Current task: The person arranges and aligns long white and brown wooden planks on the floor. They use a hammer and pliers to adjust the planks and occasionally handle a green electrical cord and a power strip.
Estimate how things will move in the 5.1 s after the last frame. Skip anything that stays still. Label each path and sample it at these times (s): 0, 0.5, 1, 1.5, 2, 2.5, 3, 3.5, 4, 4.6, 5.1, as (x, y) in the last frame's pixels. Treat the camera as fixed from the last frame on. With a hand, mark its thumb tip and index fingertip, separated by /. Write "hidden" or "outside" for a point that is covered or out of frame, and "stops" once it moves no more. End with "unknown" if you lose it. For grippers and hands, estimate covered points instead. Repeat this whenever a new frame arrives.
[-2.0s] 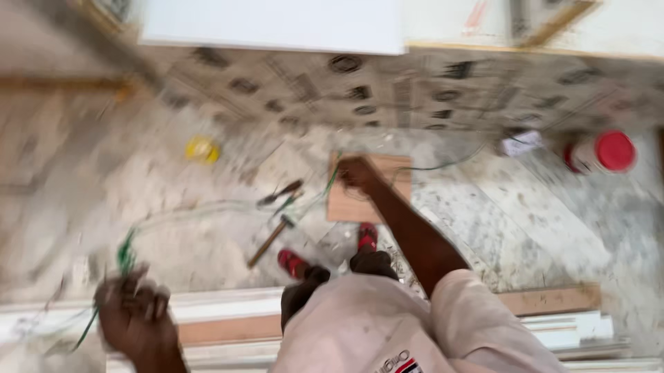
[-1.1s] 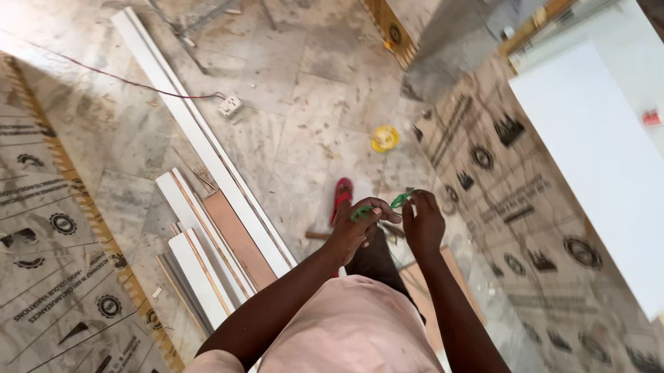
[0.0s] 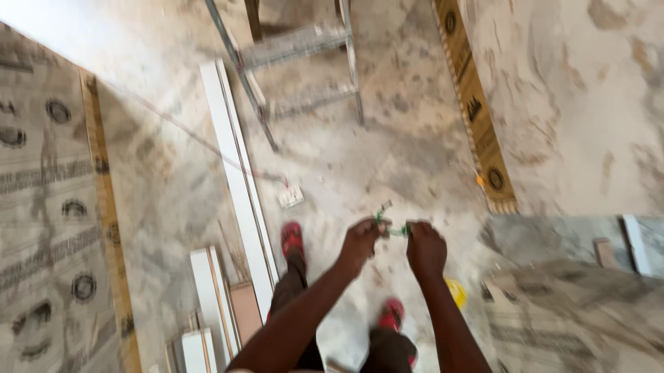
green electrical cord: (398, 231) (339, 168) (347, 167) (334, 161) (340, 183) (343, 185) (342, 183) (339, 178) (343, 177) (345, 176) (351, 177)
white power strip socket box: (290, 196) (290, 196) (290, 196) (328, 165) (327, 156) (327, 156) (327, 156) (330, 153) (334, 150) (338, 149) (340, 150)
left hand: (382, 226)/(388, 226) (344, 154)/(344, 160) (308, 167)/(295, 149) (319, 179)/(318, 164) (334, 164)/(335, 167) (332, 171)/(331, 174) (329, 167)/(328, 168) (330, 157)/(328, 155) (338, 155)/(334, 155) stops
right hand: (409, 234)/(407, 223) (342, 162)/(344, 154) (344, 143)/(342, 150) (338, 163)/(338, 162) (337, 164)/(337, 167) (340, 164)/(343, 164) (343, 160)/(345, 161) (343, 155)/(345, 153) stops

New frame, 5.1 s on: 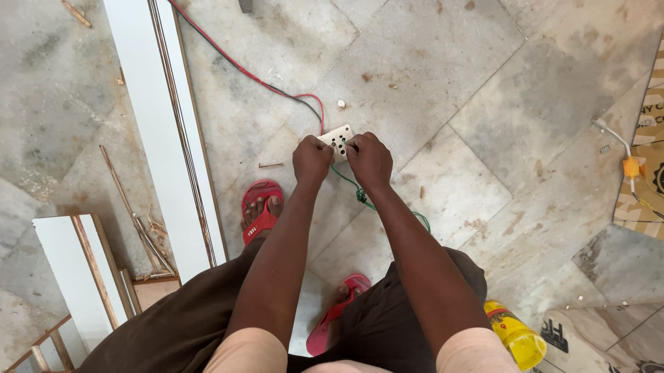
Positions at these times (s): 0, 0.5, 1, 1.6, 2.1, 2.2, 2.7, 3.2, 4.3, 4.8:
green electrical cord: (361, 194) (365, 195) (366, 194) (374, 199) (380, 196) (380, 196) (382, 205) (384, 207) (377, 209) (382, 199)
white power strip socket box: (334, 144) (336, 143) (335, 144) (351, 149) (353, 146) (354, 147) (355, 158) (355, 161) (343, 165) (352, 156)
left hand: (330, 148)/(324, 151) (337, 142)/(323, 144) (342, 145)/(340, 157) (357, 147)/(352, 154) (362, 151)/(353, 149) (359, 154)/(353, 144) (362, 165)/(352, 157) (362, 165)/(356, 162) (351, 169)/(346, 169) (337, 179)/(341, 172)
right hand: (348, 149)/(350, 148) (348, 146)/(350, 148) (354, 146)/(356, 148) (368, 151)/(370, 151) (386, 138)/(382, 137) (398, 136)/(391, 126) (387, 144)/(390, 137) (368, 156)/(375, 156) (353, 167)/(357, 166) (391, 143)/(392, 137)

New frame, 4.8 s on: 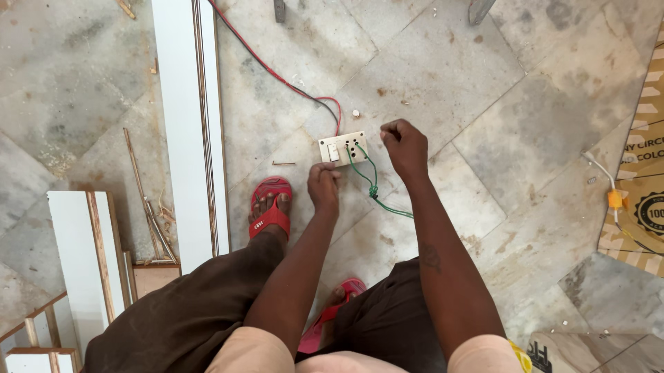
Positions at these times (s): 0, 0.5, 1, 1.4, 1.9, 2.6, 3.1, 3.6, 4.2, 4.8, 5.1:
green electrical cord: (373, 192) (382, 187) (384, 192) (385, 199) (383, 202) (383, 201) (383, 195) (376, 203) stops
white power strip socket box: (343, 149) (353, 144) (355, 150) (356, 156) (353, 158) (356, 157) (356, 148) (349, 152) (349, 152) (351, 157) (354, 152)
left hand: (329, 172)/(333, 165) (373, 147)/(378, 130) (383, 155)/(378, 169) (377, 160)/(379, 172) (372, 166)/(373, 175) (375, 166)/(373, 174) (357, 149)/(353, 150) (356, 161)/(349, 166) (352, 162)/(351, 165) (342, 167)/(332, 150) (339, 173)/(335, 137)
right hand: (383, 135)/(384, 129) (381, 156)/(381, 144) (391, 146)/(392, 143) (380, 152)/(383, 150) (373, 154)/(376, 152) (380, 155)/(381, 144) (370, 147)/(372, 140) (358, 154)/(357, 150) (356, 158)/(357, 155) (369, 155)/(369, 142) (355, 160)/(354, 145)

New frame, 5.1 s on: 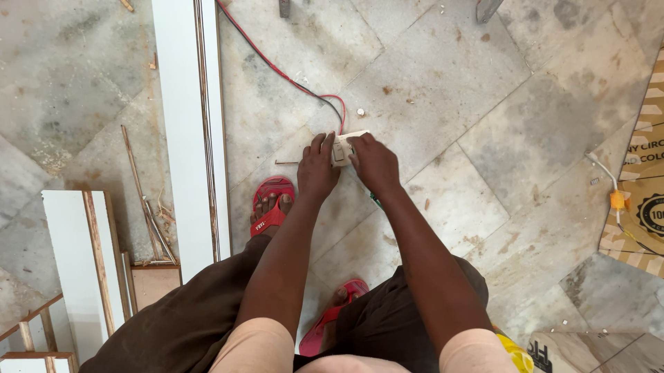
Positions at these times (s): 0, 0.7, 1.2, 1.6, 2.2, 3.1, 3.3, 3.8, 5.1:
green electrical cord: (373, 197) (370, 203) (367, 208) (350, 199) stops
white power strip socket box: (351, 148) (348, 141) (347, 145) (347, 141) (335, 141) (174, 96) (174, 96) (174, 96) hidden
left hand: (336, 169)/(331, 132) (340, 166)/(327, 133) (340, 171)/(329, 137) (338, 166)/(325, 133) (327, 163)/(312, 131) (424, 277)/(431, 257) outside outside outside
right hand: (351, 157)/(351, 142) (350, 146)/(355, 144) (350, 148)/(355, 148) (373, 129)/(376, 117) (434, 159)/(433, 145) (427, 298)/(431, 272) outside/(437, 350) outside outside

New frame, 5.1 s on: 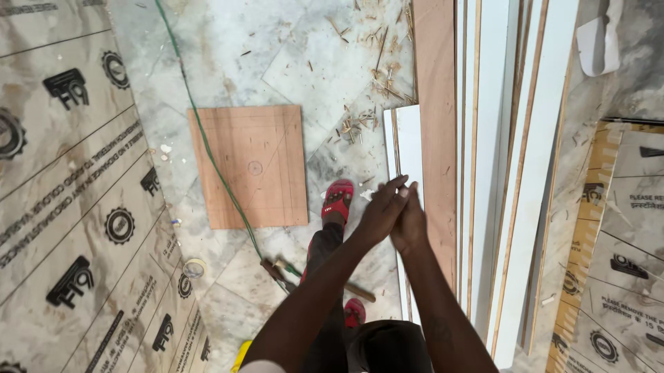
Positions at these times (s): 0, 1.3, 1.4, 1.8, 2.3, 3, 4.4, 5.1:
left hand: (405, 193)/(406, 178) (283, 90)/(312, 96) (289, 85)/(312, 91) (376, 87)/(394, 82) (375, 221)/(402, 223) (317, 161)/(337, 166) (389, 254)/(400, 263) (359, 197)/(361, 197)
right hand: (417, 185)/(396, 183) (464, 125)/(461, 124) (461, 138)/(460, 138) (434, 210)/(440, 213) (390, 242)/(405, 250) (374, 241)/(384, 246) (386, 257)/(393, 265) (379, 211)/(384, 215)

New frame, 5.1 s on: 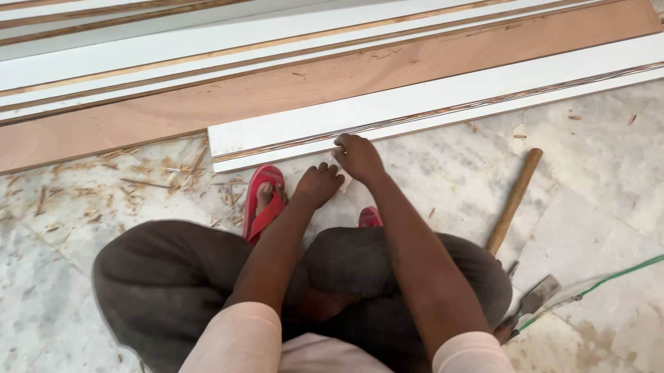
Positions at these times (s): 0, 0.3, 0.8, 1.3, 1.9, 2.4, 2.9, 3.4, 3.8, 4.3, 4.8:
left hand: (333, 185)/(334, 183) (322, 157)/(322, 155) (295, 138)/(307, 116) (288, 183)/(295, 150) (220, 179)/(220, 177) (225, 213)/(220, 198) (228, 161)/(209, 144) (177, 193)/(161, 163) (180, 204)/(167, 181) (226, 179)/(218, 138) (242, 176)/(236, 129)
right hand: (333, 153)/(338, 145) (344, 151)/(345, 143) (336, 126)/(343, 107) (305, 146)/(309, 134) (302, 161)/(305, 153) (296, 187)/(299, 176) (292, 188)/(297, 169) (301, 174)/(304, 154) (302, 188)/(304, 170) (325, 165)/(322, 143) (330, 155)/(331, 144)

